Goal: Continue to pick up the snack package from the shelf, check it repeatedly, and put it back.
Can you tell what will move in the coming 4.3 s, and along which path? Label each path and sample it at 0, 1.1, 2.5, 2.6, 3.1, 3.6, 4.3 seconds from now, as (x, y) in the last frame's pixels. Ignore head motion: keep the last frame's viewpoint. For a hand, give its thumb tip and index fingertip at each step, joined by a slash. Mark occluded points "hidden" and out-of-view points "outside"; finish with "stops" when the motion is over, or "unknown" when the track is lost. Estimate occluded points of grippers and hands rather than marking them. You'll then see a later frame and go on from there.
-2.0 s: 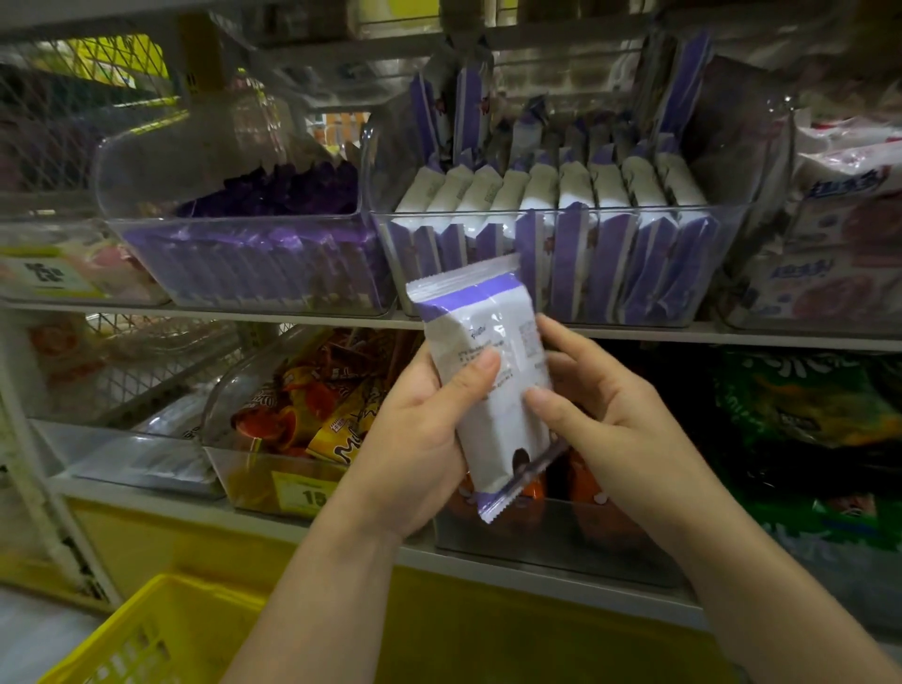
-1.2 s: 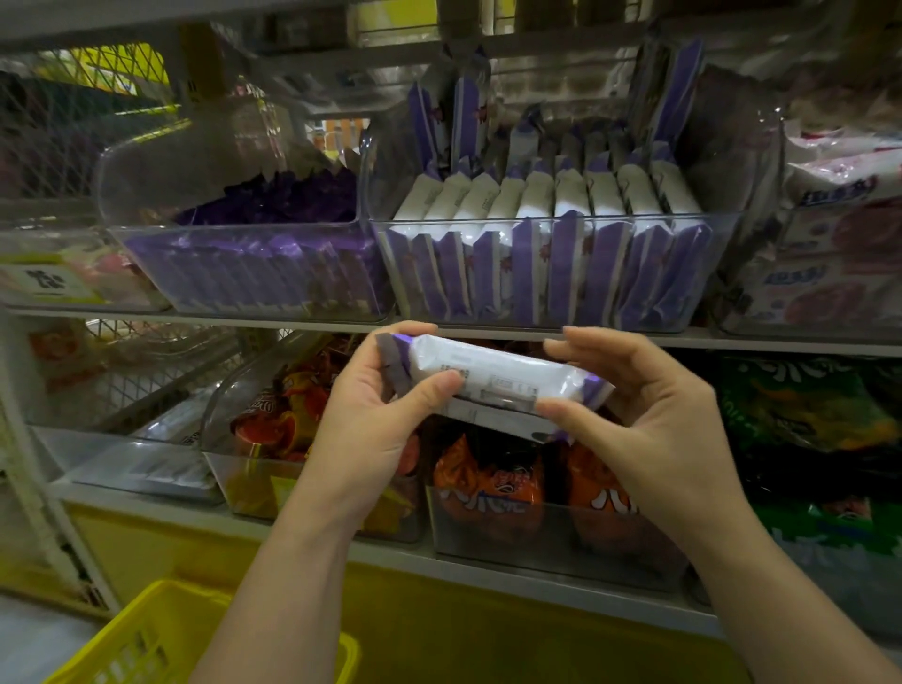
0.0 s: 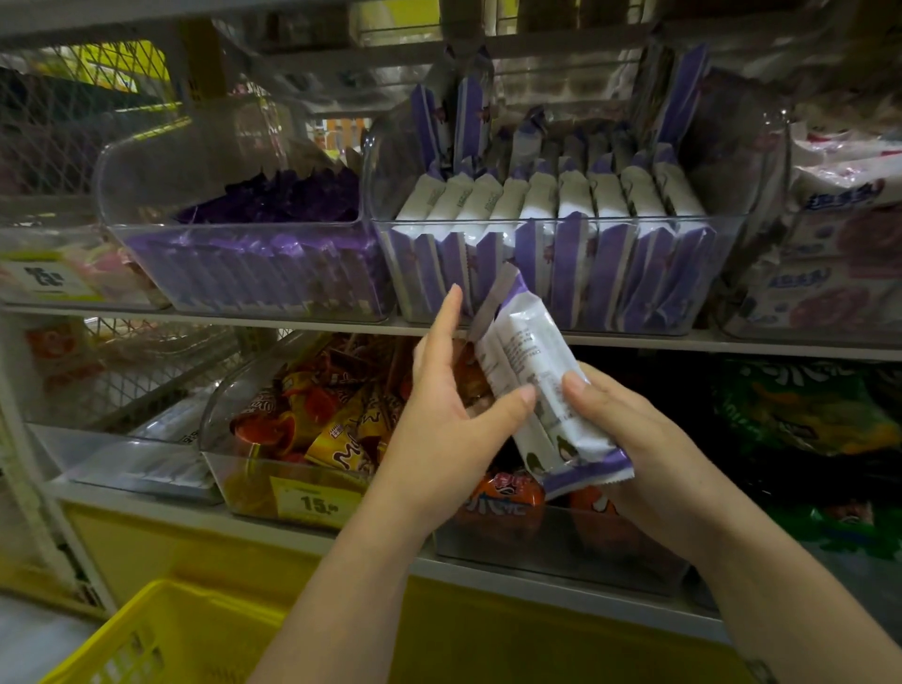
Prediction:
white and purple seaweed roll snack packet: (543, 384) (536, 396) (565, 56) (544, 85) (532, 114) (498, 134) (488, 133)
left hand: (539, 387)/(465, 275) (503, 402)/(468, 333) (526, 34)/outside (494, 37)/(544, 1) (478, 117)/(502, 88) (471, 111)/(488, 95) (486, 141)/(517, 28)
right hand: (558, 381)/(520, 359) (557, 403)/(502, 376) (550, 58)/outside (531, 67)/(524, 10) (526, 76)/(505, 29) (503, 91)/(490, 90) (481, 112)/(461, 50)

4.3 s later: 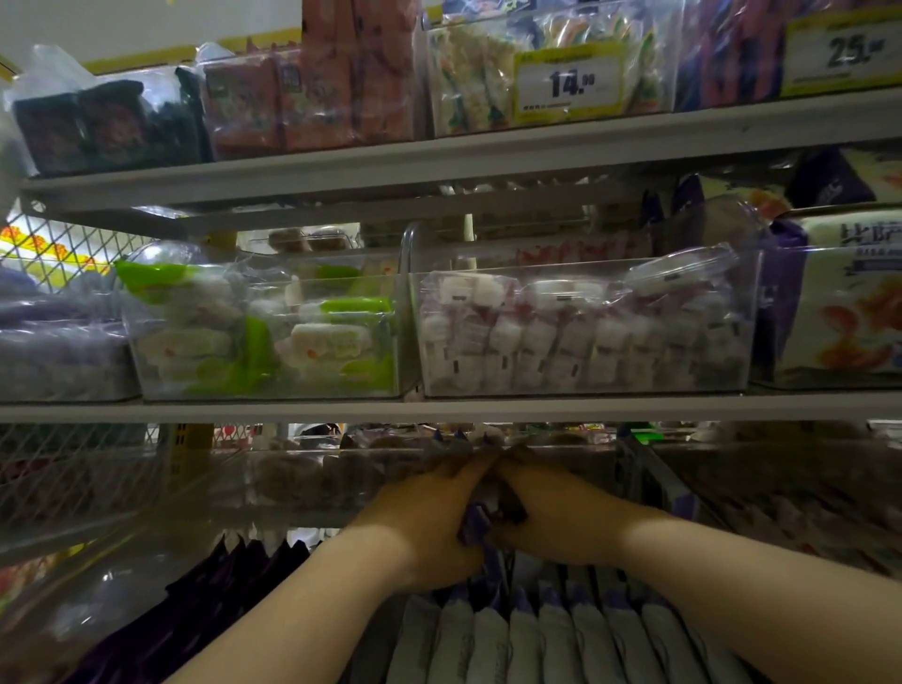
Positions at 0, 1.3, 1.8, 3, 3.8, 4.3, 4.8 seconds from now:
white and purple seaweed roll snack packet: (482, 522) (486, 467) (486, 468) (522, 583) stops
white and purple seaweed roll snack packet: hidden (538, 561) (556, 527) outside outside outside outside
left hand: (483, 546)/(506, 440) (516, 538)/(528, 505) (525, 539)/(531, 504) outside outside outside outside
right hand: (478, 522)/(454, 455) (551, 551)/(563, 560) (563, 484)/(566, 498) outside outside outside outside

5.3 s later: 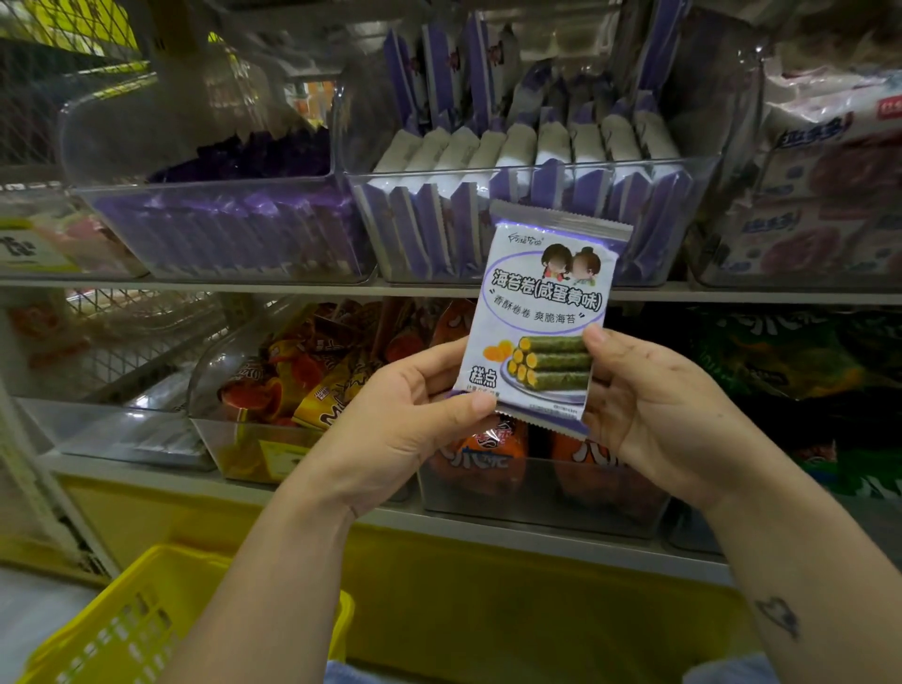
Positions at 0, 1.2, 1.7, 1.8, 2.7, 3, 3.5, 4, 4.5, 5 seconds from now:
white and purple seaweed roll snack packet: (543, 319) (522, 308) (490, 319) (503, 332) (446, 311) (463, 349) (486, 393) (547, 391) (548, 416) (567, 415)
left hand: (494, 404)/(505, 343) (523, 371)/(511, 295) (503, 358)/(521, 299) (488, 352)/(518, 302) (433, 346)/(430, 291) (457, 357)/(432, 280) (498, 373)/(482, 322) (550, 385)/(509, 312) (518, 365)/(500, 337) (530, 390)/(520, 345)
right hand: (587, 331)/(529, 332) (549, 330)/(535, 329) (515, 366)/(527, 255) (517, 366)/(544, 245) (516, 385)/(528, 393) (529, 417)/(540, 428) (517, 385)/(501, 336) (552, 332)/(538, 306) (526, 343)/(513, 322) (550, 320)/(528, 325)

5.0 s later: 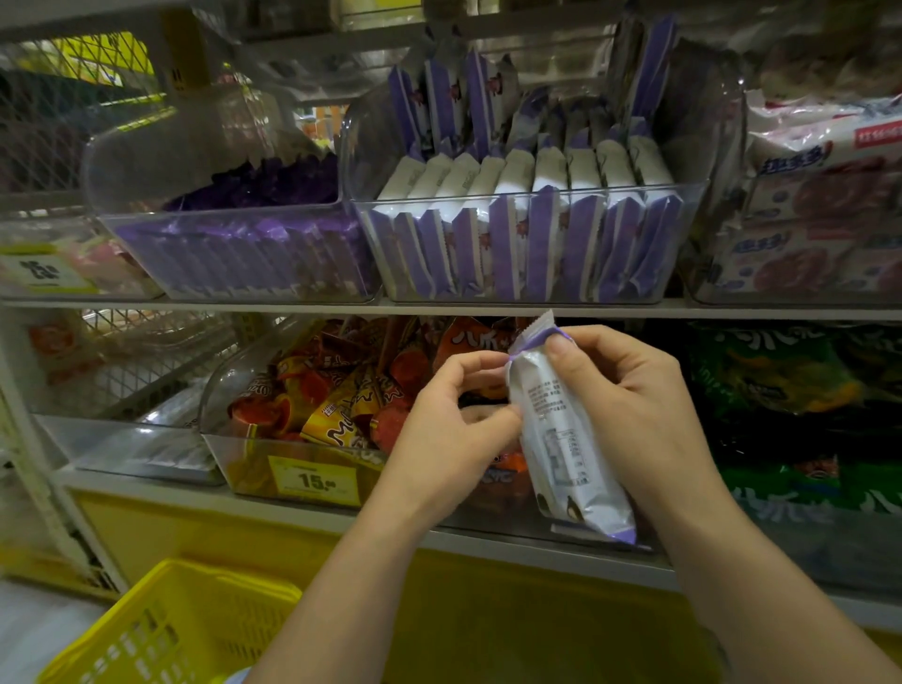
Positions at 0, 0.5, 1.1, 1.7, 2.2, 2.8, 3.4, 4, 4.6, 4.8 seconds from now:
white and purple seaweed roll snack packet: (488, 102) (488, 102) (488, 102) (487, 115) (487, 126) (481, 135) (475, 112) (470, 86) (472, 98) (473, 99)
white and purple seaweed roll snack packet: (567, 430) (575, 412) (517, 172) outside (552, 43) (527, 62) (526, 52) (506, 110) (504, 150) (501, 151)
left hand: (531, 406)/(521, 362) (568, 427)/(531, 318) (520, 189)/(485, 84) (591, 7)/outside (476, 116)/(509, 66) (469, 113)/(500, 84) (445, 76)/(493, 31) (442, 42)/(486, 9) (452, 56)/(486, 41) (469, 82)/(493, 73)
right hand: (548, 338)/(527, 343) (590, 313)/(570, 321) (575, 85)/outside (545, 62)/outside (544, 72)/outside (490, 51)/(502, 53) (499, 48)/(497, 36) (482, 115)/(467, 63) (500, 156)/(507, 163) (501, 150)/(512, 163)

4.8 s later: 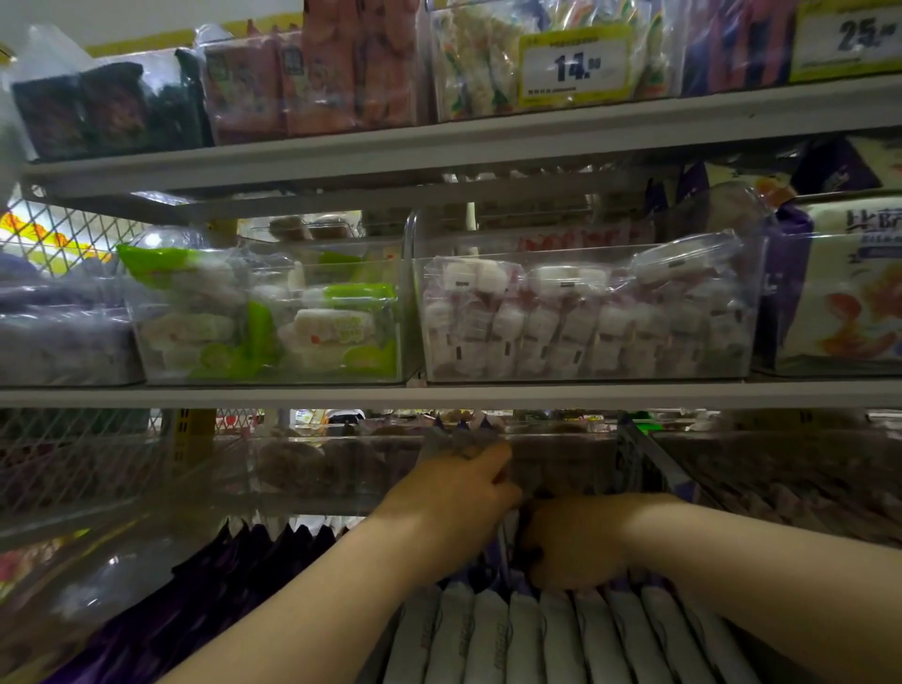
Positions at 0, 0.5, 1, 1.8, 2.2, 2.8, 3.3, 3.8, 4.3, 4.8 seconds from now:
white and purple seaweed roll snack packet: (490, 501) (498, 478) (509, 472) (512, 537) stops
white and purple seaweed roll snack packet: (519, 547) (552, 533) stops
white and purple seaweed roll snack packet: (655, 468) (652, 487) (663, 508) outside outside hidden hidden hidden outside outside
left hand: (489, 496)/(510, 480) (506, 513)/(523, 475) (538, 534)/(544, 490) outside/(505, 640) outside outside outside outside outside outside
right hand: (524, 564)/(532, 564) (676, 528)/(632, 496) (658, 497)/(624, 484) outside outside outside outside outside outside outside

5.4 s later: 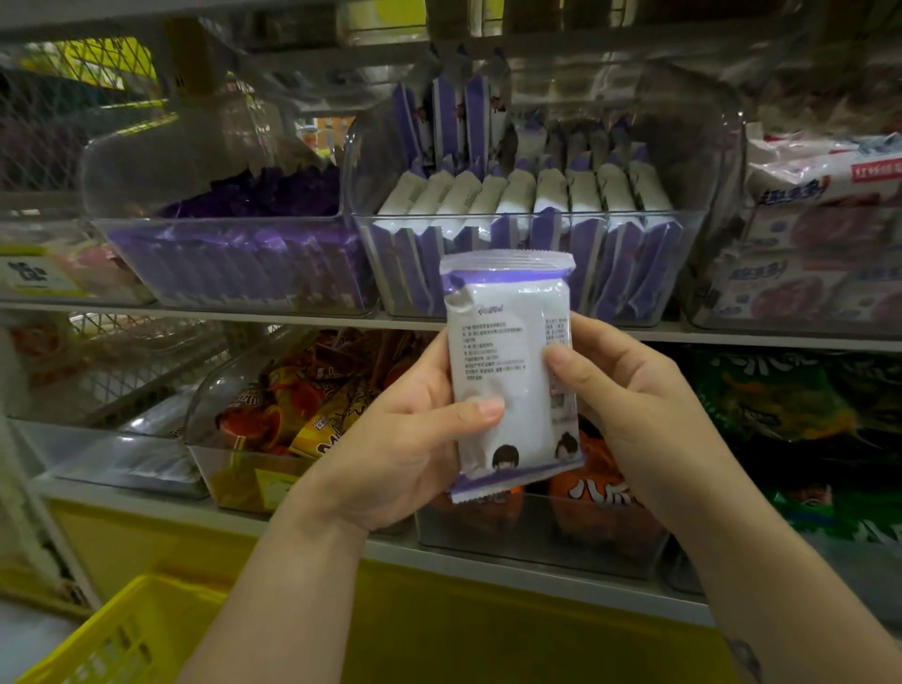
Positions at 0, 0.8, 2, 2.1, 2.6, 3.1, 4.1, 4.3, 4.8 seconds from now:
white and purple seaweed roll snack packet: (513, 374) (504, 395) (527, 347) (537, 343) (481, 345) (492, 329) (439, 148) (475, 133) (562, 40)
left hand: (512, 411)/(516, 315) (513, 386)/(503, 303) (472, 313)/(453, 278) (503, 322)/(420, 261) (518, 362)/(393, 283) (461, 344)/(443, 297) (489, 145)/(459, 102) (523, 114)/(489, 108) (502, 25)/(557, 37)
right hand: (557, 356)/(534, 308) (496, 404)/(498, 343) (639, 305)/(610, 298) (648, 310)/(622, 300) (577, 340)/(559, 327) (590, 329)/(584, 329) (510, 205)/(503, 69) (504, 285)/(476, 80) (542, 109)/outside

